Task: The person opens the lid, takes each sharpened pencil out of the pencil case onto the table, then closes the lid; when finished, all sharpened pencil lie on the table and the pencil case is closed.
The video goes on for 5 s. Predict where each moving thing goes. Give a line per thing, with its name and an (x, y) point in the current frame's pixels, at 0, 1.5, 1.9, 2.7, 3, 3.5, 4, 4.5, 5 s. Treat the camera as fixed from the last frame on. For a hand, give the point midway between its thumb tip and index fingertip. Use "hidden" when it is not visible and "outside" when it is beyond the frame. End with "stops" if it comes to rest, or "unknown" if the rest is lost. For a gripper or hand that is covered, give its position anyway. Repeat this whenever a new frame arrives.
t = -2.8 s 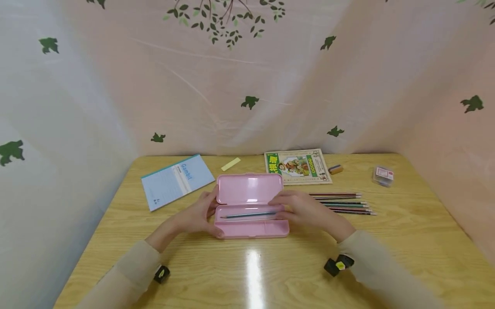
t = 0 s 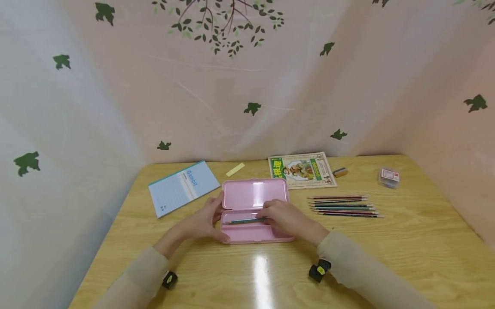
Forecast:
teal pencil: (256, 221) (280, 212) (307, 215) (356, 219) (353, 218) stops
right hand: (261, 221) (284, 212) (310, 217) (362, 222) (360, 220) (357, 220) (356, 220) (356, 220) (343, 212)

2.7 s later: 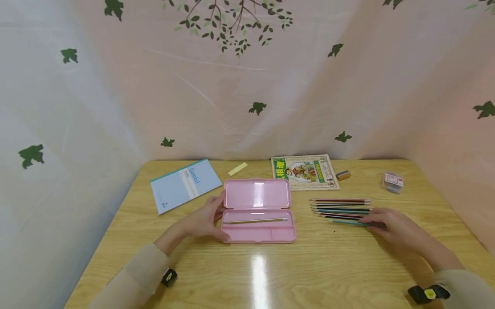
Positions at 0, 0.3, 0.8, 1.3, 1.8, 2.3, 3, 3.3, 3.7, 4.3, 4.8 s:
right hand: (364, 226) (362, 224) (359, 224) (358, 224) (358, 224) (345, 216) (286, 212) (268, 218) (263, 220) stops

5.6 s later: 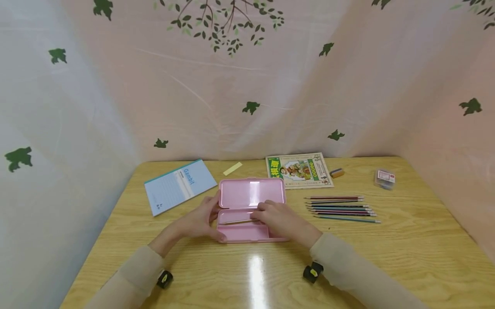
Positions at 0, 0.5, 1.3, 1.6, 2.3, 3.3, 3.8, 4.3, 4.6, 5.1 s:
yellow striped pencil: (251, 221) (253, 218) (259, 212) (273, 206) (342, 209) (351, 224) stops
right hand: (257, 219) (258, 218) (263, 213) (283, 208) (343, 212) (360, 226) (359, 225) (359, 225) (358, 223) (355, 223)

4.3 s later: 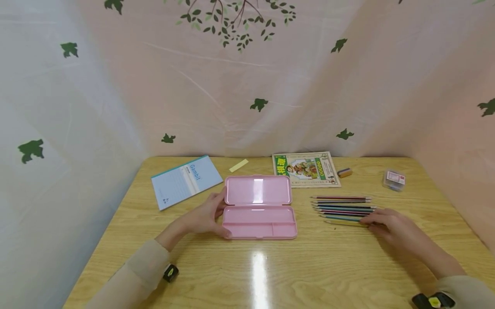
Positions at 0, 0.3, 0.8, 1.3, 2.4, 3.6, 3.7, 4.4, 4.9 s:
pink plastic pencil case: (259, 208) (259, 208) (259, 208) (259, 208) (259, 208) (259, 208) (259, 209) (259, 219) (259, 220)
left hand: (232, 208) (232, 208) (232, 208) (231, 208) (232, 208) (229, 206) (229, 206) (233, 221) (232, 220)
right hand: (366, 226) (365, 225) (362, 224) (339, 197) (292, 191) (295, 187) (296, 186) (291, 206) (290, 213)

